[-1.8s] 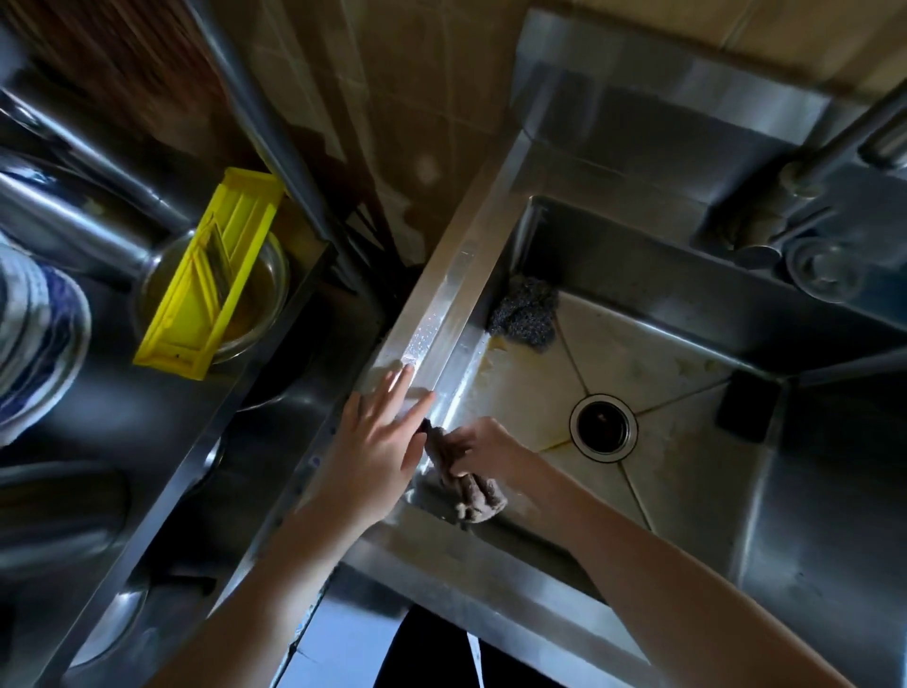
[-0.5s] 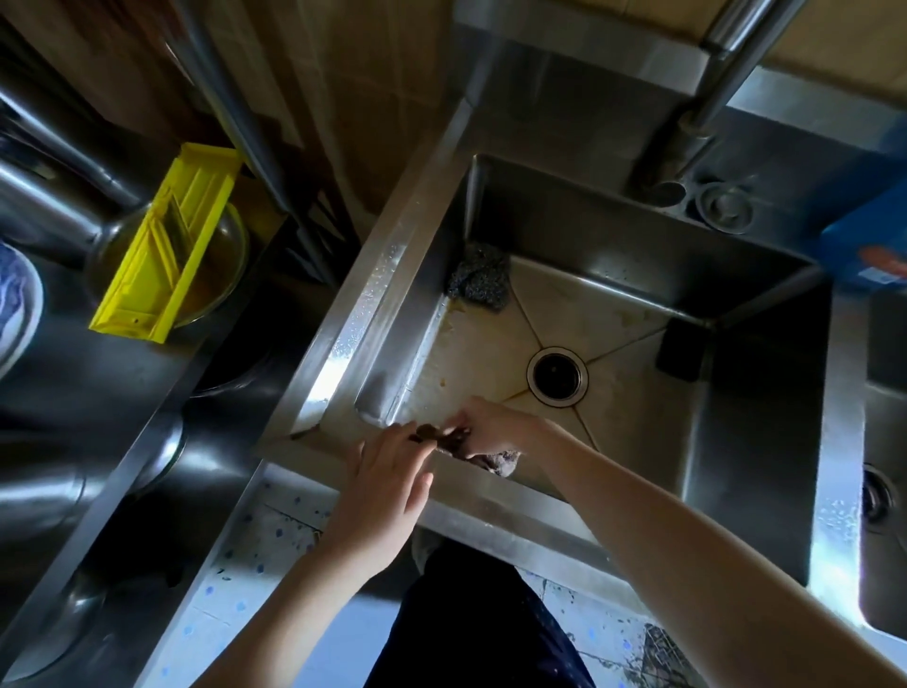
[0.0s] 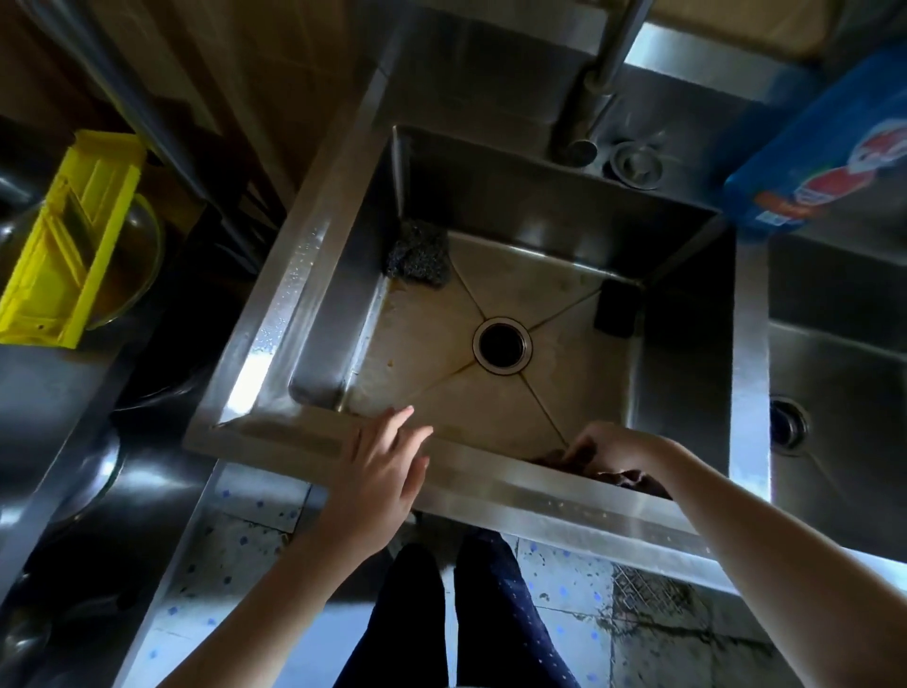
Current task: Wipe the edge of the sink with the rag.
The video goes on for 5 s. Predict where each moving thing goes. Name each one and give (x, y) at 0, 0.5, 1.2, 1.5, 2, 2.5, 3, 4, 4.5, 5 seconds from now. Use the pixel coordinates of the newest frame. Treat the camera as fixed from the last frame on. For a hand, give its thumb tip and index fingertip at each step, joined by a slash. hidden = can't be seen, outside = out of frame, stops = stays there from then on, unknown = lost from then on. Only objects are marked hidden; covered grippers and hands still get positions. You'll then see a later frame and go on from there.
brown rag: (602, 474) (451, 431) (618, 474) (577, 459) (559, 454) (639, 473) (681, 469) (668, 466) (685, 317) (677, 440)
left hand: (420, 456)/(424, 435) (386, 471)/(380, 444) (464, 476)/(459, 447) (483, 483)/(476, 450) (481, 494)/(475, 462) (549, 499)/(537, 465) (637, 498)/(619, 469) (640, 500)/(627, 478) (630, 497)/(618, 478) (650, 487)/(624, 474)
right hand: (591, 467)/(564, 472) (430, 432)/(408, 427) (606, 471)/(575, 469) (564, 462)/(547, 454) (540, 450)/(507, 450) (627, 472)/(590, 462) (677, 466)/(652, 476) (670, 459)/(646, 471) (675, 314)/(681, 312) (680, 417)/(664, 445)

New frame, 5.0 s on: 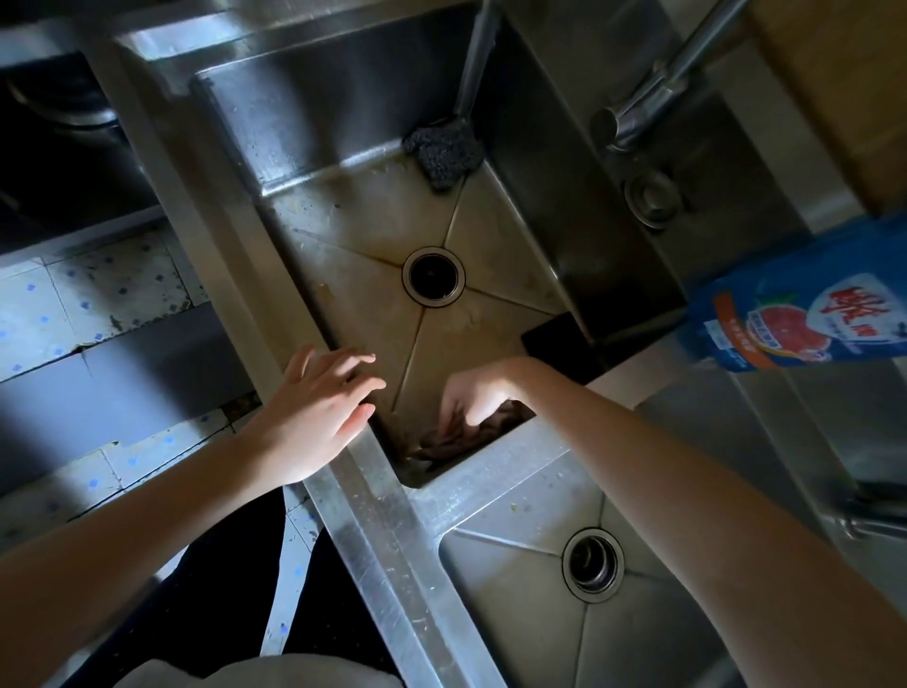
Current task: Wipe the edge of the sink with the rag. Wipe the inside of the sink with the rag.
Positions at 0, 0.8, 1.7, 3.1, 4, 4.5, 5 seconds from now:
brown rag: (459, 438) (504, 408) (507, 409) (392, 269) (536, 231) (553, 206) (505, 142)
left hand: (366, 405)/(370, 392) (356, 394)/(356, 384) (343, 388)/(346, 380) (250, 145)/(279, 140) (517, 66)/(549, 53) (515, 78)/(541, 68) (523, 67)/(557, 73)
right hand: (479, 422)/(448, 435) (508, 406)/(487, 405) (516, 401)/(492, 403) (406, 257)/(403, 253) (554, 226)/(554, 223) (561, 203)/(568, 215) (517, 139)/(523, 149)

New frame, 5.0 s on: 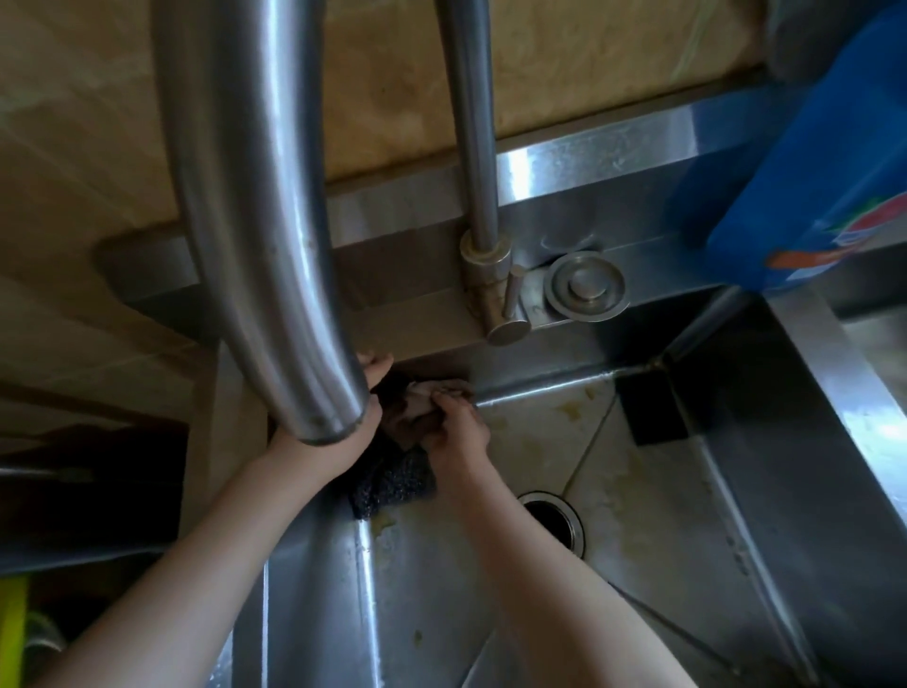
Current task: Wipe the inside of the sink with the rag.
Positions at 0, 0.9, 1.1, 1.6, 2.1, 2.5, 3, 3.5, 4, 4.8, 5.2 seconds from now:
brown rag: (422, 411) (413, 407) (442, 410) (607, 363) (414, 423) (567, 394) (540, 399) (494, 457) (514, 407) (529, 412) (472, 553)
left hand: (374, 389)/(389, 346) (384, 399)/(392, 347) (371, 402)/(372, 392) (367, 403)/(371, 389) (369, 404)/(386, 353) (369, 402)/(376, 378) (369, 403)/(376, 378) (369, 405)/(389, 348) stops
right hand: (426, 397)/(435, 390) (393, 407)/(406, 395) (454, 388)/(445, 379) (606, 352)/(611, 346) (408, 410)/(424, 400) (561, 403)/(557, 383) (548, 432)/(536, 406) (532, 481)/(498, 451) (534, 436)/(510, 406) (552, 436)/(521, 411) (492, 564)/(472, 560)

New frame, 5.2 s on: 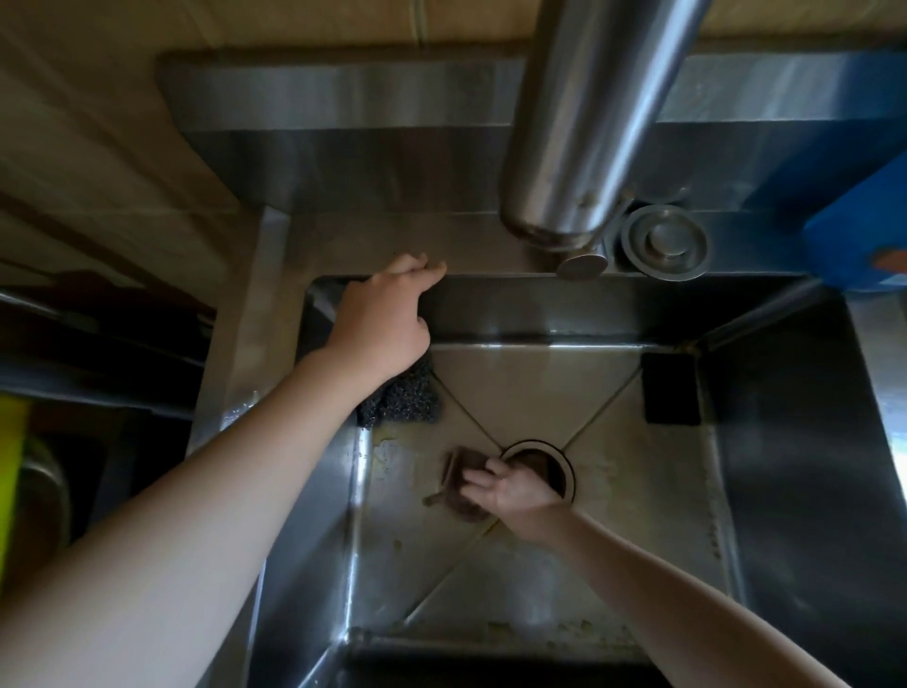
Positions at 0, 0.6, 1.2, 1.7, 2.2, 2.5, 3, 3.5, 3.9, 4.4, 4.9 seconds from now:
brown rag: (465, 482) (372, 467) (399, 459) (419, 564) (378, 466) (411, 515) (496, 371) (474, 423) (490, 421) (461, 405) (479, 414)
steel wool scourer: (401, 394) (401, 394) (401, 394) (401, 394) (401, 394) (401, 394) (401, 394) (408, 408) (434, 416) (398, 409) (389, 406)
right hand: (483, 496)/(463, 488) (402, 480)/(379, 466) (429, 473)/(398, 444) (443, 592)/(443, 599) (393, 492)/(376, 458) (429, 556)/(410, 542) (515, 381)/(501, 354) (504, 435)/(462, 424) (511, 439)/(480, 420) (485, 415)/(467, 383) (515, 432)/(479, 407)

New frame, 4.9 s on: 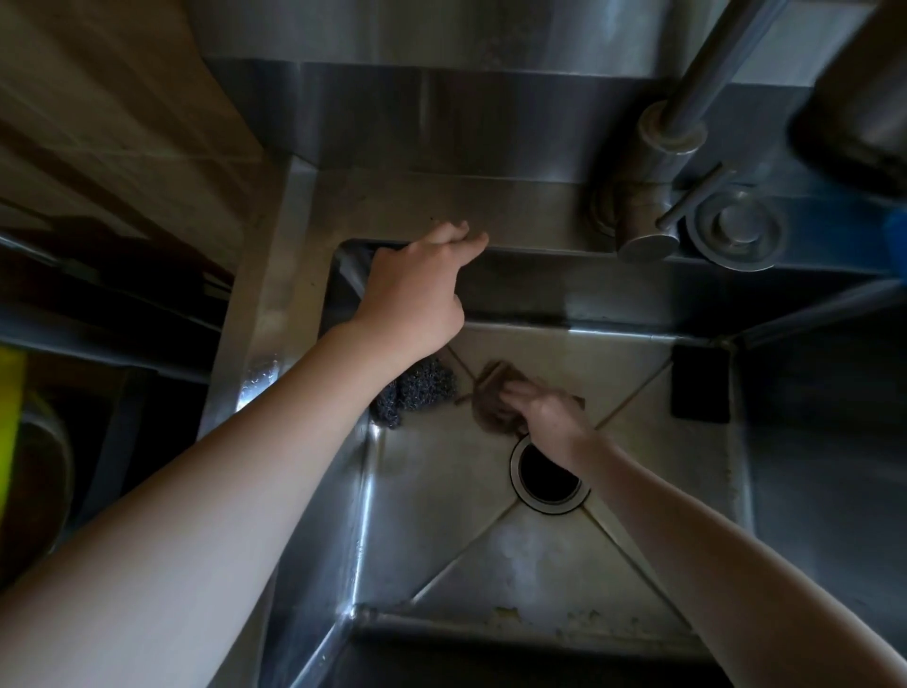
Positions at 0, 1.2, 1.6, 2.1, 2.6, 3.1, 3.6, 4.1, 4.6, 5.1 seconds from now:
brown rag: (499, 397) (539, 402) (484, 424) (464, 533) (370, 599) (548, 606) (448, 584) (482, 563) (471, 497) (519, 435)
left hand: (438, 287)/(484, 223) (449, 294)/(481, 224) (373, 385)/(404, 323) (308, 515)/(329, 446) (297, 573)/(319, 496) (345, 618)/(362, 549) outside/(393, 623) outside/(404, 679) outside (361, 603)/(344, 535)
right hand: (535, 418)/(500, 390) (575, 409)/(547, 384) (518, 440)/(493, 424) (489, 540)/(462, 512) (398, 627)/(373, 620) (584, 642)/(543, 635) (478, 595)/(445, 585) (518, 591)/(471, 570) (479, 511)/(452, 495) (546, 423)/(513, 400)

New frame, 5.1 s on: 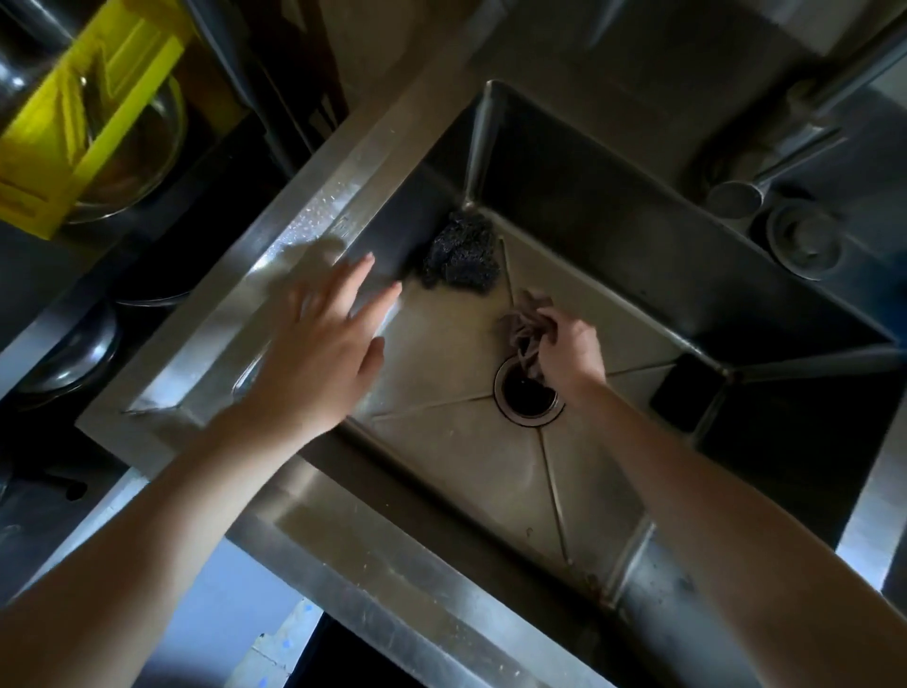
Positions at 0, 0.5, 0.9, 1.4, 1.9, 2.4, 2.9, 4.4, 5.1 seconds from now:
brown rag: (529, 335) (537, 274) (525, 342) (526, 272) (504, 362) (446, 346) (521, 397) (639, 464) (606, 461)
left hand: (371, 339)/(384, 286) (414, 216)/(430, 162) (417, 213)/(433, 162) (409, 209)/(430, 164) (406, 208)/(429, 164) (405, 206)/(428, 168) (409, 207)/(430, 166) (428, 491)/(447, 457) (472, 542)/(451, 496)
right hand: (556, 334)/(539, 306) (558, 293)/(540, 264) (567, 365)/(534, 346) (548, 295)/(524, 265) (548, 384)/(507, 364) (482, 378)/(452, 365) (538, 418)/(522, 405) (653, 477)/(657, 448) (616, 469)/(616, 443)

